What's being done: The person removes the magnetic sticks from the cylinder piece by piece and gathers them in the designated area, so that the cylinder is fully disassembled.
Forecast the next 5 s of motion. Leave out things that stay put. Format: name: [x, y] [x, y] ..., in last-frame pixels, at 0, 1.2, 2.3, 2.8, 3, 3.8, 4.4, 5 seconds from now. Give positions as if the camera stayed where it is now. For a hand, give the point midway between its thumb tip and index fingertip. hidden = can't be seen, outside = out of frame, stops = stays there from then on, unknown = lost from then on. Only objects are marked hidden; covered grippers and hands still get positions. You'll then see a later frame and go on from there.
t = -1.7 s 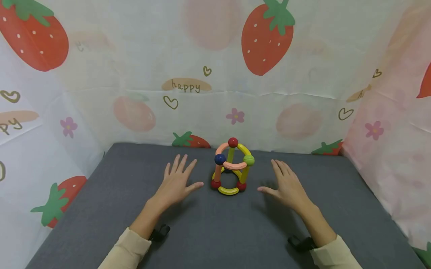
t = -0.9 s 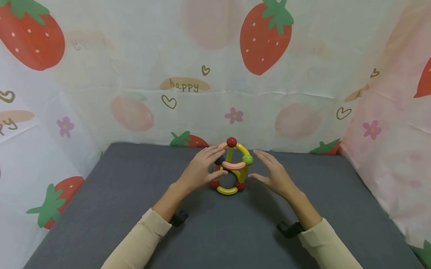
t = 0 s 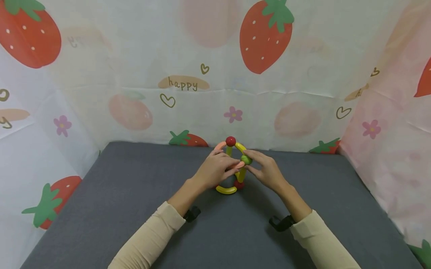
curved pink magnetic stick: [234, 166] [234, 166] [234, 166] [234, 166] [234, 166] [232, 170] [220, 172] [220, 170]
left hand: [236, 166] [235, 166] [234, 166] [235, 166] [235, 166] [232, 170] [223, 160] [218, 157]
right hand: [240, 158] [243, 149] [243, 152] [240, 160] stops

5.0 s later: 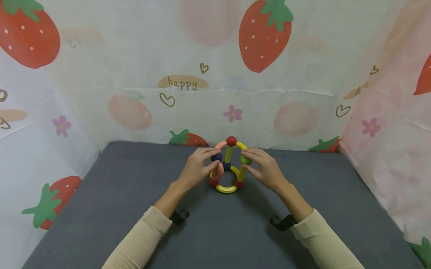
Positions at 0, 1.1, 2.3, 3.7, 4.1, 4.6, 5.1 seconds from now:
curved pink magnetic stick: [220, 170] [220, 170] [220, 170] [220, 171] [225, 181] stops
dark blue magnetic ball: [217, 158] [217, 158] [217, 158] [216, 160] [219, 170] [220, 172] [221, 173]
left hand: [218, 156] [216, 156] [216, 155] [215, 173] [217, 183] [213, 181] [209, 164]
right hand: [238, 159] [239, 159] [239, 159] [236, 173] [236, 173] [244, 169] [235, 175]

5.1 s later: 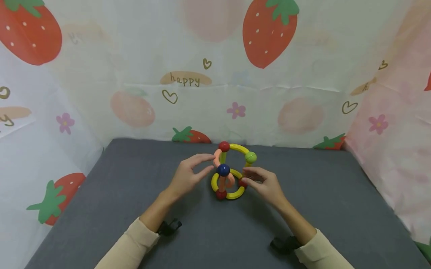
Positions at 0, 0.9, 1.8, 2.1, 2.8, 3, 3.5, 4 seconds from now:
curved pink magnetic stick: [231, 179] [233, 179] [242, 179] [252, 177] [273, 165] [277, 161] [283, 162] hidden
left hand: [212, 162] [226, 170] stops
right hand: [239, 173] [227, 176] [234, 176] [244, 174] [265, 163] [269, 160] stops

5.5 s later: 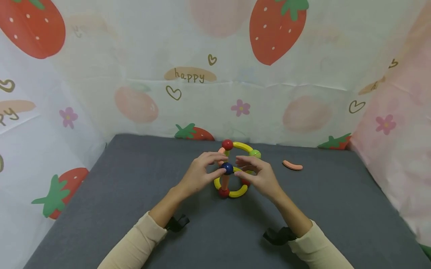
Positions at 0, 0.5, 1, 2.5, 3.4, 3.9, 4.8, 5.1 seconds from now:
left hand: [223, 164] [216, 157] [216, 155] [217, 152] [218, 155] [219, 154] [212, 148] [208, 156]
right hand: [232, 163] [221, 166] stops

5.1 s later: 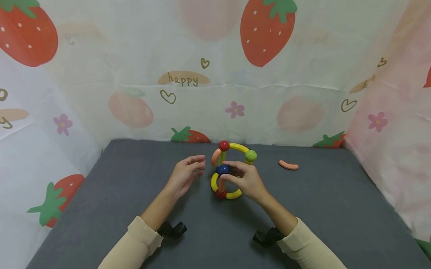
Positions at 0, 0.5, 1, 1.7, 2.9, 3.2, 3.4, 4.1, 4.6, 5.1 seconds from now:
dark blue magnetic ball: [224, 170] [224, 170] [224, 170] [224, 169] [224, 167] [228, 164] [239, 157] [284, 154] [298, 164] [306, 170]
left hand: [204, 158] [217, 173] [223, 174] stops
right hand: [219, 168] [220, 168] [220, 167] [220, 166] [220, 164] [224, 162] [235, 156] [275, 150] [288, 159] [295, 165]

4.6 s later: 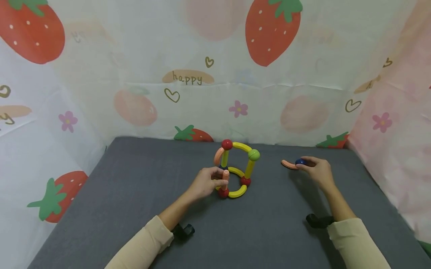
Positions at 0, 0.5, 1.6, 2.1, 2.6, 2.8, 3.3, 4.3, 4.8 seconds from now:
dark blue magnetic ball: [301, 164] [309, 170] stops
left hand: [225, 176] [225, 176] [225, 176] [225, 176] [224, 176] [226, 176] [225, 177] [219, 182] [221, 188]
right hand: [290, 159] [298, 165] [299, 166] [299, 157] [270, 164] [255, 169] [234, 171] [220, 174] [221, 175]

